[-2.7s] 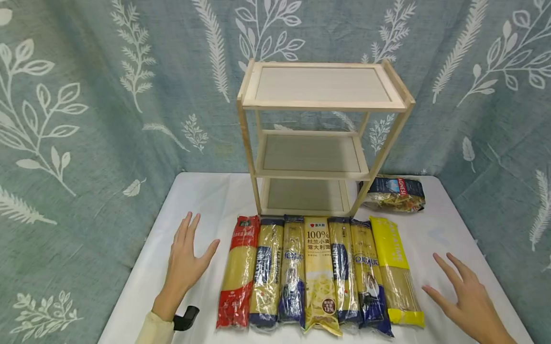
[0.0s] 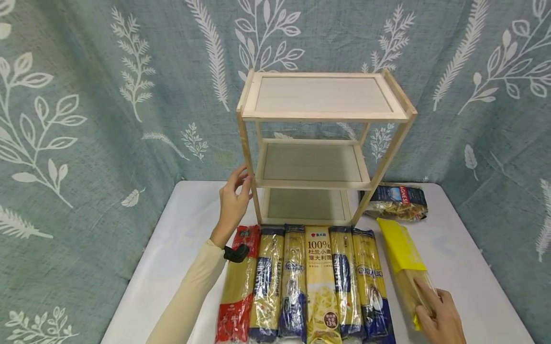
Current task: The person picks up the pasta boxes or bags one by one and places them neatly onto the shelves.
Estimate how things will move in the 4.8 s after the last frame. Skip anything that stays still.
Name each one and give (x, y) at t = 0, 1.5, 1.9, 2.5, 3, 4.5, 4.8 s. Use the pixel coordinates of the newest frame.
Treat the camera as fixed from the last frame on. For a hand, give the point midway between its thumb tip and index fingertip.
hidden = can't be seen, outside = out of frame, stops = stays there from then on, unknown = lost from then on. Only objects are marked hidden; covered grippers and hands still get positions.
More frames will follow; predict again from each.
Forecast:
yellow and clear spaghetti bag: (410, 272) (463, 168) (460, 137) (421, 91) (393, 75) (374, 92) (377, 94)
right hand: (409, 288) (472, 186) (478, 153) (435, 102) (397, 83) (371, 115) (381, 125)

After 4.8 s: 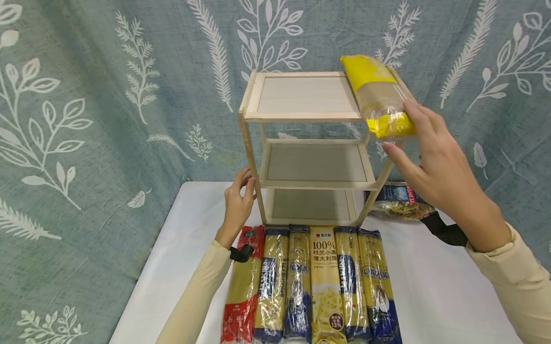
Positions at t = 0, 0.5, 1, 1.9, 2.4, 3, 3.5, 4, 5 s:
right hand: (384, 125) (394, 151) (393, 186) (381, 236) (379, 255) (365, 279) (361, 301) (360, 300) (371, 296)

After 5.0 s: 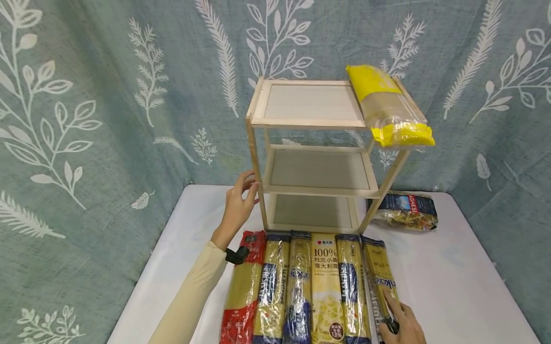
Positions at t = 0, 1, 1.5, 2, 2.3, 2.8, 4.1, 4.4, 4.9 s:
blue and gold Ankara spaghetti bag: (382, 291) (413, 278) (431, 262) (452, 239) (465, 223) (476, 195) (482, 100) (459, 92) (430, 84)
right hand: (373, 305) (407, 291) (425, 273) (449, 250) (468, 234) (479, 209) (488, 115) (461, 106) (432, 90)

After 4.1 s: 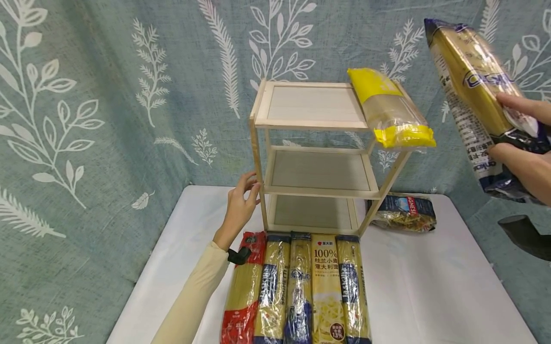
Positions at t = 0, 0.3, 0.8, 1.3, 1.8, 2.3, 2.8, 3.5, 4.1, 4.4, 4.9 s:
blue and gold Ankara spaghetti bag: (482, 103) (460, 95) (433, 87) (409, 74) (371, 83) (338, 103) (333, 102) (337, 106) stops
right hand: (488, 118) (462, 108) (434, 92) (410, 73) (366, 77) (335, 97) (329, 113) (312, 130) (310, 130) (319, 147) (335, 182)

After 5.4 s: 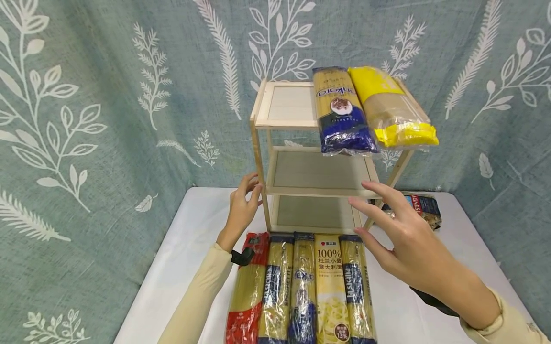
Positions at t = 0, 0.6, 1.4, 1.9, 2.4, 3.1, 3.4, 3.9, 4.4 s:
right hand: (341, 215) (347, 242) (349, 265) (342, 285) (339, 309) (338, 323) (338, 319) (339, 311) (344, 307)

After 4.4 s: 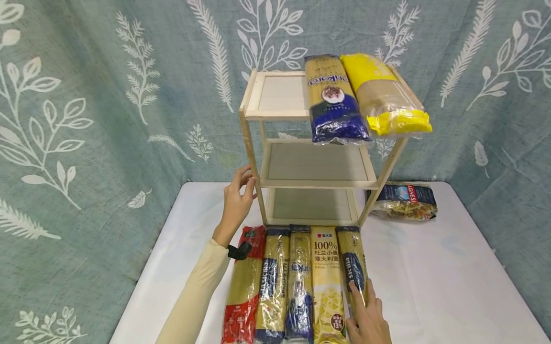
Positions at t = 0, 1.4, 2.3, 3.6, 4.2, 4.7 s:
La Sicilia spaghetti bag with navy label: (356, 280) (361, 282) (349, 270) (336, 250) (323, 236) (310, 215)
right hand: (340, 298) (358, 303) (352, 293) (345, 273) (338, 263) (328, 243)

